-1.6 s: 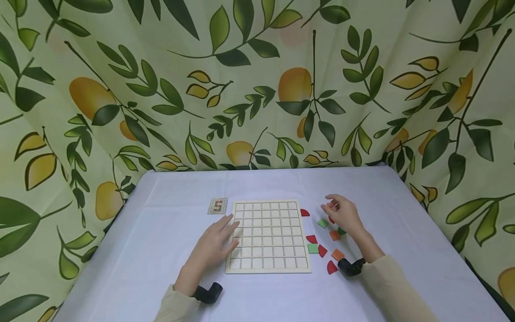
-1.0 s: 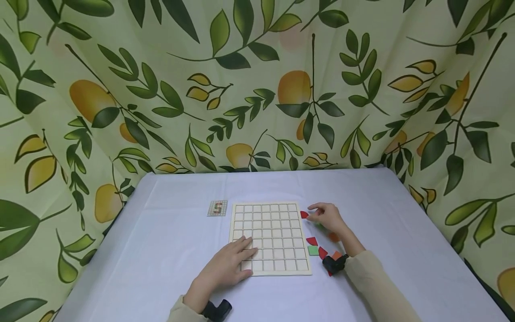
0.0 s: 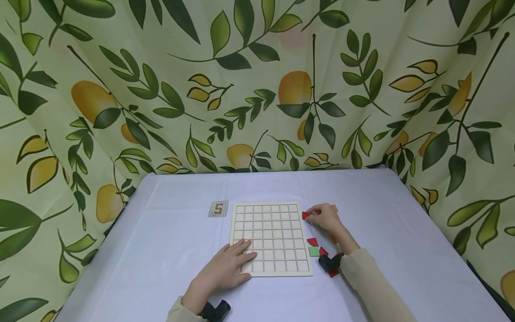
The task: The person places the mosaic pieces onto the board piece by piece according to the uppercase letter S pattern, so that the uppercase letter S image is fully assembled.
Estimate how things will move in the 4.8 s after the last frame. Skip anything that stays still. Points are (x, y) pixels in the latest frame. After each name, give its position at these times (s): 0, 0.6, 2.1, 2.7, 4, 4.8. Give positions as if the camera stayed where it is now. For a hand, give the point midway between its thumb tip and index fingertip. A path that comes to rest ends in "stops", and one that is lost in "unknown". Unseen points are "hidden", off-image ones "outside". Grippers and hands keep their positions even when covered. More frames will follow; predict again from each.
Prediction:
red quarter-circle mosaic piece: (306, 216) (302, 214) (279, 215) stops
right hand: (310, 218) (306, 216) (282, 218) (279, 219) (295, 221) (316, 229)

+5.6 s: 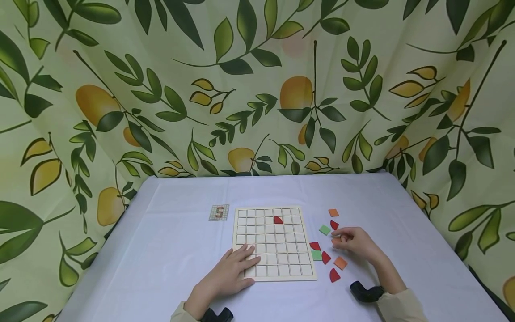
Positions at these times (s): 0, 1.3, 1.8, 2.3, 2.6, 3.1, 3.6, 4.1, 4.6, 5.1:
orange square mosaic piece: (336, 241) (335, 241) (332, 238) (326, 237) (322, 236) (316, 231) (309, 228) (300, 226) (294, 223) (288, 221)
right hand: (335, 244) (342, 245) (337, 242) (332, 242) (328, 241) (322, 236) (315, 232) (306, 230) (299, 228) (293, 225)

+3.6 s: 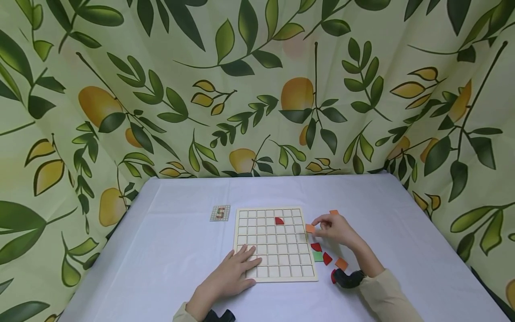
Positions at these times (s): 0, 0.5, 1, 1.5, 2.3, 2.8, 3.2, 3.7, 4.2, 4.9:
orange square mosaic piece: (310, 229) (301, 227) (295, 224) (289, 222) (280, 220) (274, 218) stops
right hand: (316, 233) (307, 231) (300, 228) (294, 225) (284, 222) (278, 220) (276, 222) (274, 223) (275, 220) (289, 221)

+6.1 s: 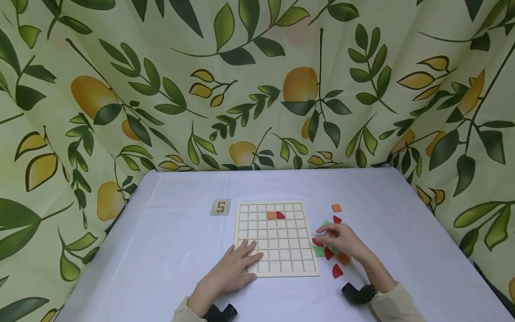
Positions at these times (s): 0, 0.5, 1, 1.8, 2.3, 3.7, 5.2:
red quarter-circle mosaic piece: (328, 254) (328, 254) (328, 254) (329, 253) (326, 251) (309, 236) (285, 223)
right hand: (319, 239) (327, 248) (331, 256) (332, 256) (330, 253) (312, 240) (290, 227)

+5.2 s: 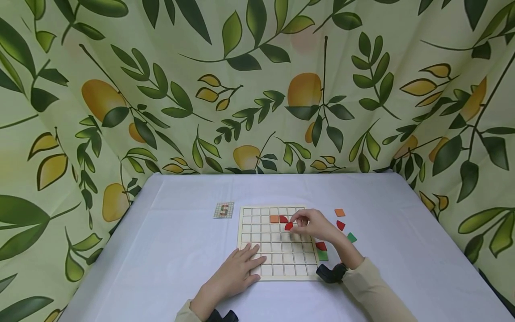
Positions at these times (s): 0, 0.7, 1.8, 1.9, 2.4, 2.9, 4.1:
red quarter-circle mosaic piece: (289, 226) (280, 222) (268, 217) stops
right hand: (294, 230) (284, 225) (271, 221) (270, 220) (269, 221) (269, 221) (273, 224)

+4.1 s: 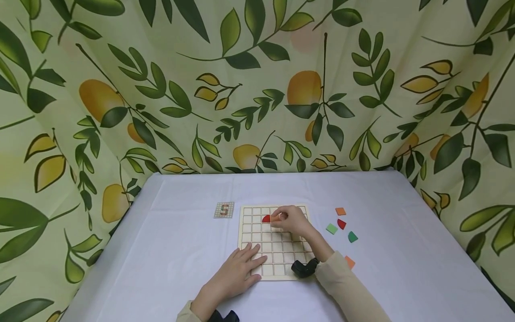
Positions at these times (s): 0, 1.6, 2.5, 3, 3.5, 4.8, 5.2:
light green square mosaic piece: (332, 229) (332, 229) (332, 229) (332, 228) (332, 229) (323, 229) (312, 230)
right hand: (274, 224) (312, 227) (328, 230) (335, 232) (339, 234) (329, 234) (319, 234)

